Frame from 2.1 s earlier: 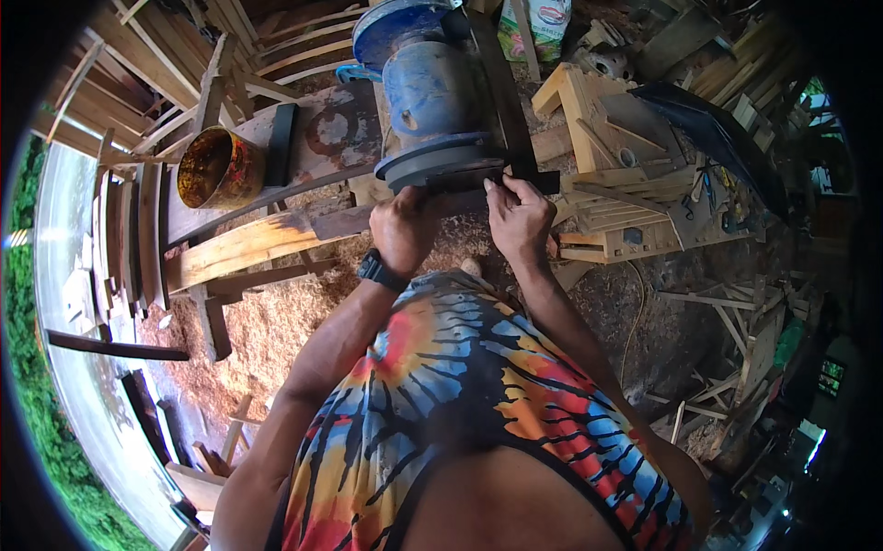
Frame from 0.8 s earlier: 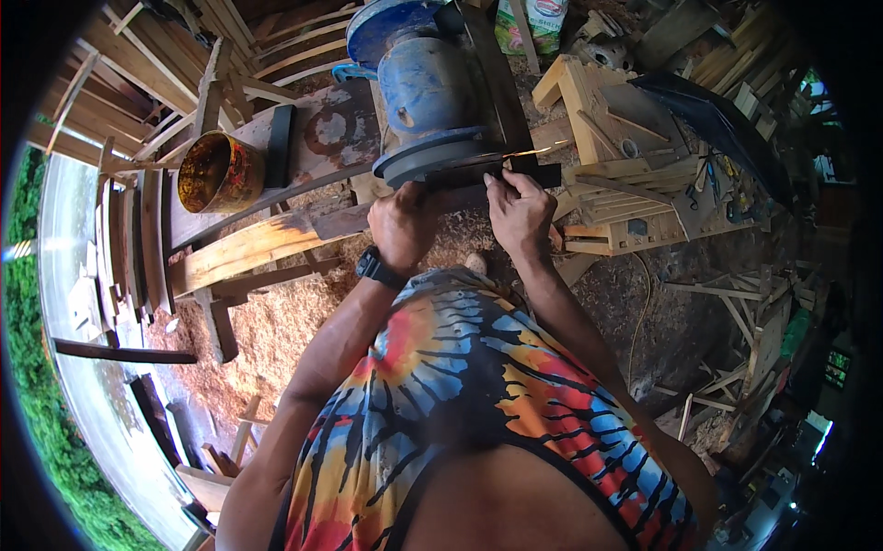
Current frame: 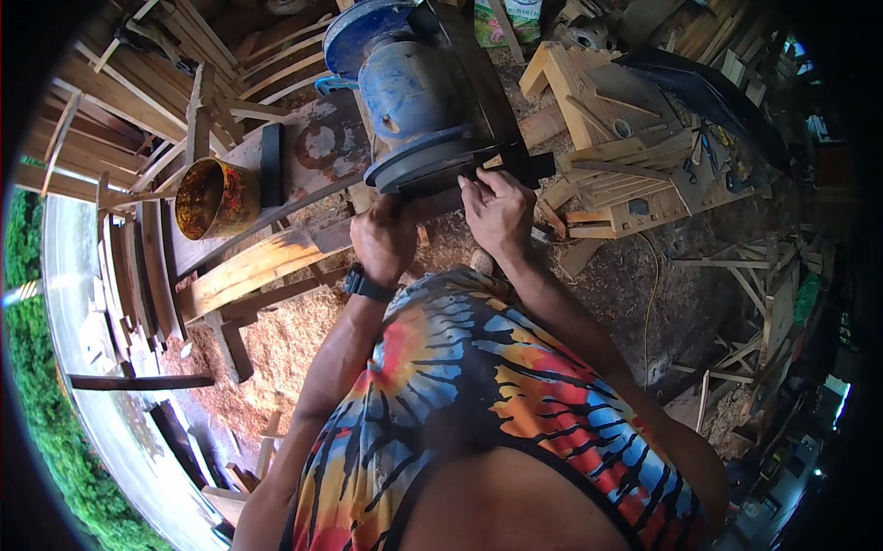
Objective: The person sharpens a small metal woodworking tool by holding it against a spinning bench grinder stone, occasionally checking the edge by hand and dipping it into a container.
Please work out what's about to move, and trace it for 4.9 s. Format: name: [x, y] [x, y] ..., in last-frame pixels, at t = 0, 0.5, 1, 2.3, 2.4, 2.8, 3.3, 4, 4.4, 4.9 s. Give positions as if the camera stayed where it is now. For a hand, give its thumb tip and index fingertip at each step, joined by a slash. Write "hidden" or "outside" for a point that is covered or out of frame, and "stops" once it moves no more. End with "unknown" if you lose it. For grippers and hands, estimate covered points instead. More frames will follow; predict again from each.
dark metal planer blade holder with blades: [436, 180] [424, 185] [417, 187] [416, 186] [422, 183] [441, 181] [456, 174] [449, 177] [441, 180] [426, 184]
left hand: [414, 200]/[405, 204] [407, 205]/[398, 209] [398, 207]/[389, 209] [394, 208]/[391, 205] [398, 206]/[394, 204] [419, 199]/[410, 201] [434, 198]/[423, 197] [432, 199]/[415, 206] [427, 201]/[410, 209] [406, 207]/[398, 207]
right hand: [465, 178]/[478, 175] [454, 183]/[466, 176] [442, 187]/[453, 183] [440, 187]/[450, 183] [446, 186]/[456, 184] [468, 177]/[480, 172] [486, 173]/[498, 171] [481, 174]/[492, 175] [473, 177]/[485, 176] [458, 181]/[470, 176]

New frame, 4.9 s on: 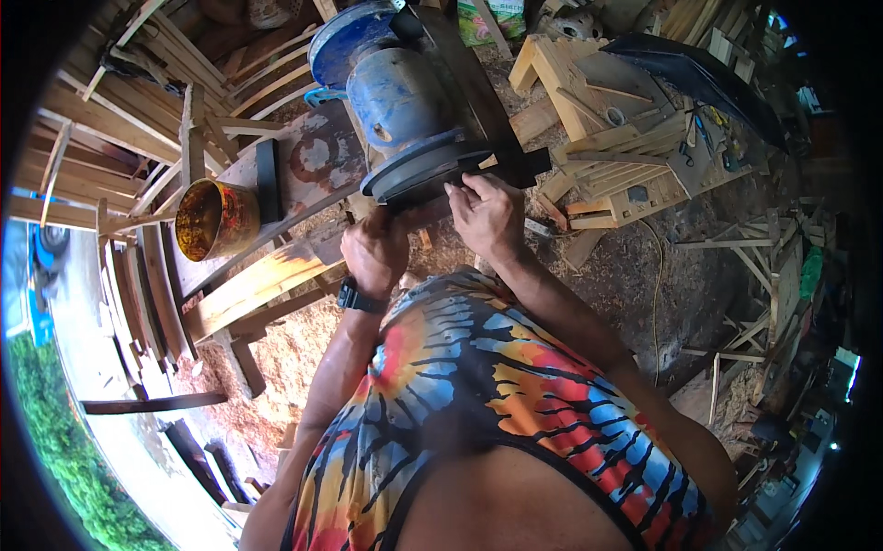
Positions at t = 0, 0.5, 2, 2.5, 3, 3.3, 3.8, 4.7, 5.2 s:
dark metal planer blade holder with blades: [422, 190] [408, 195] [443, 182] [452, 175] [446, 178] [439, 183] [420, 191] [393, 203] [408, 198]
left hand: [404, 214]/[396, 215] [387, 222]/[386, 221] [425, 205]/[412, 208] [430, 201]/[417, 205] [428, 203]/[414, 209] [415, 209]/[404, 216] [402, 214]/[392, 221] [381, 223]/[376, 218] [392, 216]/[383, 219]
right hand: [453, 184]/[465, 179] [435, 192]/[446, 189] [473, 177]/[485, 171] [484, 171]/[493, 170] [477, 175]/[488, 169] [465, 179]/[477, 172] [449, 185]/[459, 186] [424, 199]/[435, 196] [438, 190]/[450, 194]

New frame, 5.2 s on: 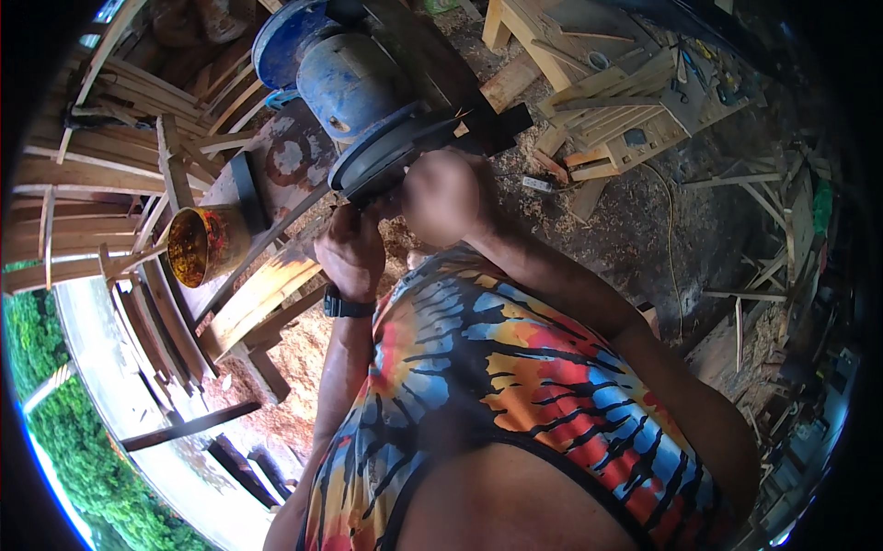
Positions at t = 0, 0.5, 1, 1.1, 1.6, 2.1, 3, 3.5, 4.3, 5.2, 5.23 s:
dark metal planer blade holder with blades: [382, 183] [412, 163] [424, 154] [426, 151] [424, 152] [410, 162] [388, 178] [374, 186] [351, 236] [314, 322] [313, 323]
left hand: [370, 205]/[362, 209] [396, 190]/[385, 198] [409, 182]/[396, 188] [411, 181]/[400, 187] [408, 185]/[396, 195] [402, 194]/[386, 206] [370, 206]/[366, 210] [363, 214]/[357, 208] [346, 259]/[338, 260] [322, 330]/[307, 321] [323, 330]/[308, 322]
right hand: [410, 170]/[424, 171] [440, 153]/[453, 145] [455, 142]/[468, 138] [457, 141]/[469, 137] [455, 143]/[468, 139] [439, 152]/[453, 146] [414, 167]/[428, 171] [403, 176]/[415, 172] [385, 238]/[389, 222] [333, 303]/[318, 306] [333, 305]/[317, 308]

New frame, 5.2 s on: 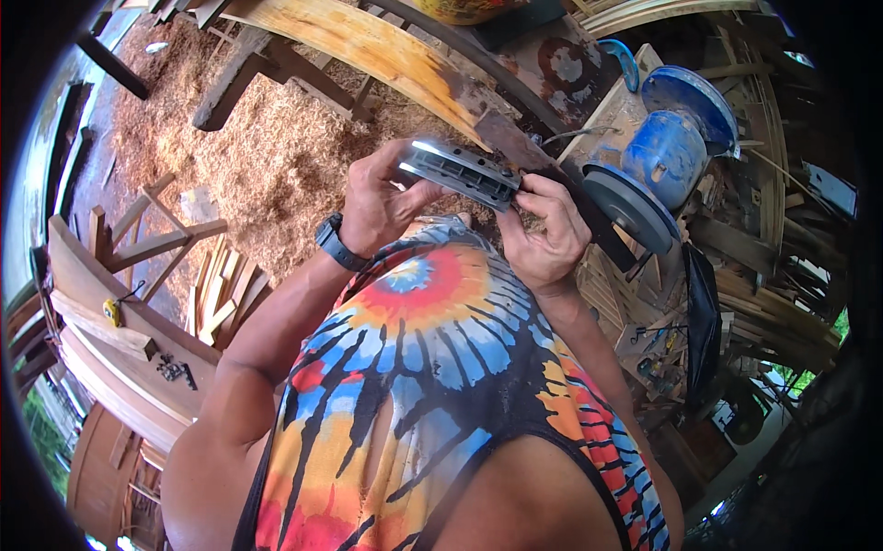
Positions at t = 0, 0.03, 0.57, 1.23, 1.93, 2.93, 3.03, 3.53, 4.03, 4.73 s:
dark metal planer blade holder with blades: [459, 172] [456, 170] [427, 165] [397, 182] [401, 204] [375, 245] [374, 246] [383, 243] [395, 245] [398, 243]
left hand: [452, 186]/[432, 150] [449, 186]/[429, 150] [416, 176]/[397, 153] [390, 189]/[393, 140] [380, 225]/[404, 159] [351, 277]/[387, 189] [354, 278]/[386, 189] [368, 270]/[393, 181] [377, 273]/[403, 205] [376, 272]/[408, 191]
right hand: [508, 200]/[522, 196] [505, 199]/[520, 195] [467, 192]/[485, 184] [432, 225]/[443, 217] [416, 265]/[419, 199] [396, 318]/[356, 230] [395, 320]/[357, 232] [401, 318]/[367, 223] [409, 324]/[382, 176] [409, 320]/[390, 171]

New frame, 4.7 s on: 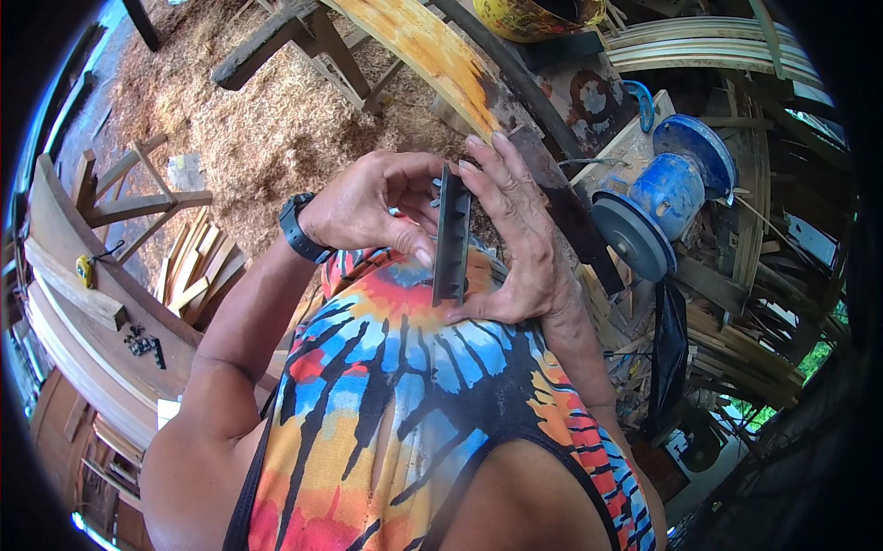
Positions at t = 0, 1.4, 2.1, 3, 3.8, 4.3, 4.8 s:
dark metal planer blade holder with blades: [451, 236] [460, 212] [461, 206] [465, 216] [466, 210] [461, 233] [463, 232]
left hand: [431, 261]/[460, 187] [440, 226]/[477, 171] [441, 218]/[478, 168] [437, 215]/[484, 172] [441, 214]/[487, 170] [427, 234]/[487, 196] [431, 243]/[496, 189]
right hand: [444, 315]/[464, 164] [456, 297]/[465, 217] [454, 288]/[452, 232] [457, 296]/[471, 206] [460, 295]/[468, 221] [469, 253]/[488, 182] [470, 252]/[489, 189]

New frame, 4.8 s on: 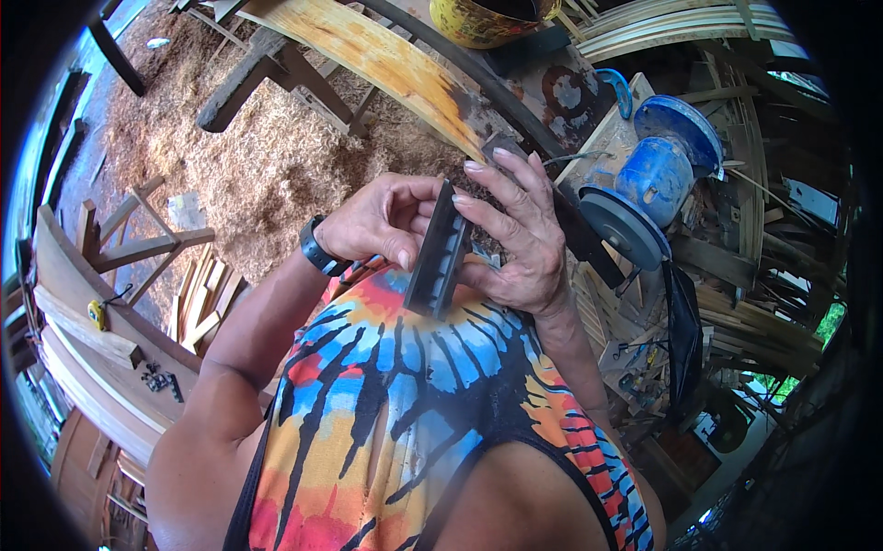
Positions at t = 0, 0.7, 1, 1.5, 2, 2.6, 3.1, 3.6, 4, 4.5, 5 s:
dark metal planer blade holder with blades: [439, 249] [438, 246] [438, 247] [434, 240] [419, 232] [425, 227] [426, 223] [433, 212] [438, 215] [445, 205] outside
left hand: [404, 264]/[469, 201] [400, 263]/[465, 204] [403, 264]/[464, 205] [398, 248]/[461, 203] [397, 212]/[443, 204] [409, 206]/[449, 200] [411, 206]/[449, 199] [414, 203]/[449, 188] [417, 206]/[452, 190] [419, 195]/[458, 175] outside
right hand: [450, 266]/[456, 204] [449, 262]/[458, 185] [453, 260]/[459, 187] [453, 257]/[467, 184] [453, 256]/[439, 207] [454, 251]/[453, 205] [454, 251]/[453, 204] [446, 259]/[437, 215] [454, 257]/[444, 219] [458, 252]/[453, 217] [500, 239]/[524, 202]

